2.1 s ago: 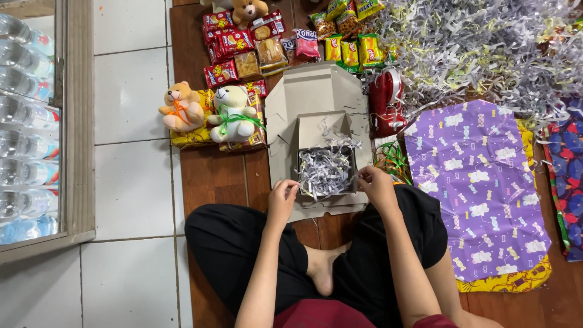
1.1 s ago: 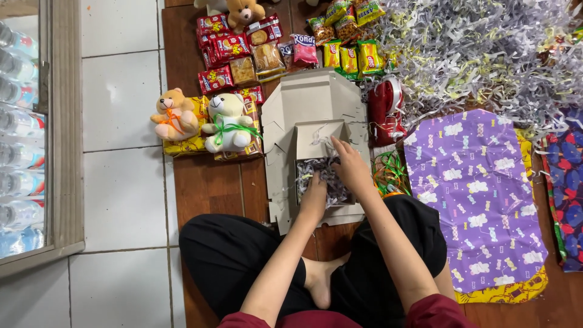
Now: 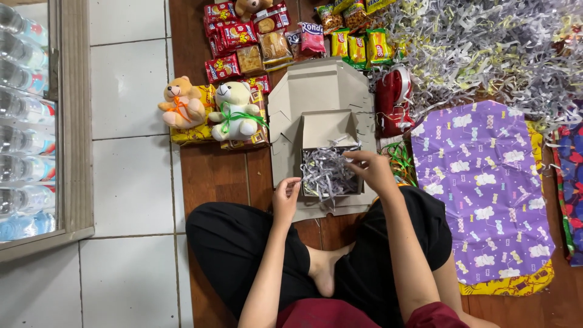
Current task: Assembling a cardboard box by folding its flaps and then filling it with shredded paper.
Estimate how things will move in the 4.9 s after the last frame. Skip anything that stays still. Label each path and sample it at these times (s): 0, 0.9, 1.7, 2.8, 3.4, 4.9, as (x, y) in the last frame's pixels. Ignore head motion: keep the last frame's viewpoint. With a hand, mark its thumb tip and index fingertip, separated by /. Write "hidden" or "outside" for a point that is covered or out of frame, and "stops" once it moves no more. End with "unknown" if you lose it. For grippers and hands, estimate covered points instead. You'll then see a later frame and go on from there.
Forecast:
bunch of shredded paper filling: (328, 171) (325, 173) (329, 183) (337, 183) (324, 182) (338, 167)
small clump of shredded paper: hidden hidden hidden (364, 168) (368, 154) hidden
left hand: (299, 183)/(300, 180) (308, 204)/(322, 193) (331, 192)/(306, 153) (380, 171)/(369, 165) (357, 172)/(348, 164) (341, 177)/(345, 160)
right hand: (348, 167)/(344, 154) (344, 169)/(341, 164) (343, 163)/(336, 162) (344, 184)/(350, 163) (365, 161)/(355, 152) (444, 76)/(450, 66)

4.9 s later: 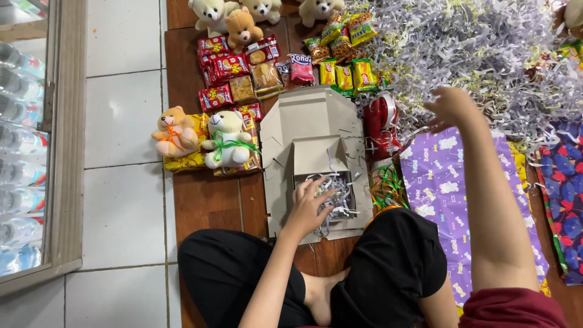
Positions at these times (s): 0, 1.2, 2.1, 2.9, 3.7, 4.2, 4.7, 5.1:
left hand: (332, 206)/(335, 189) (304, 231)/(292, 222) (312, 240)/(320, 230) (314, 207)/(330, 198) (316, 208)/(324, 192) (308, 210)/(315, 199) (295, 228)/(296, 204) (298, 235)/(297, 211)
right hand: (425, 107)/(431, 96) (318, 200)/(313, 186) (357, 181)/(351, 171) (335, 205)/(323, 199) (347, 231)/(335, 226) (328, 207)/(322, 200) (308, 216)/(307, 191) (320, 213)/(307, 197)

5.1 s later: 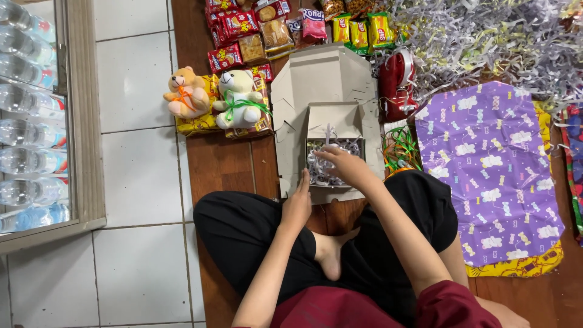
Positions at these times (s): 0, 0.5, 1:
right hand: (329, 171)/(317, 155) (325, 155)/(315, 138) (318, 175)/(315, 159)

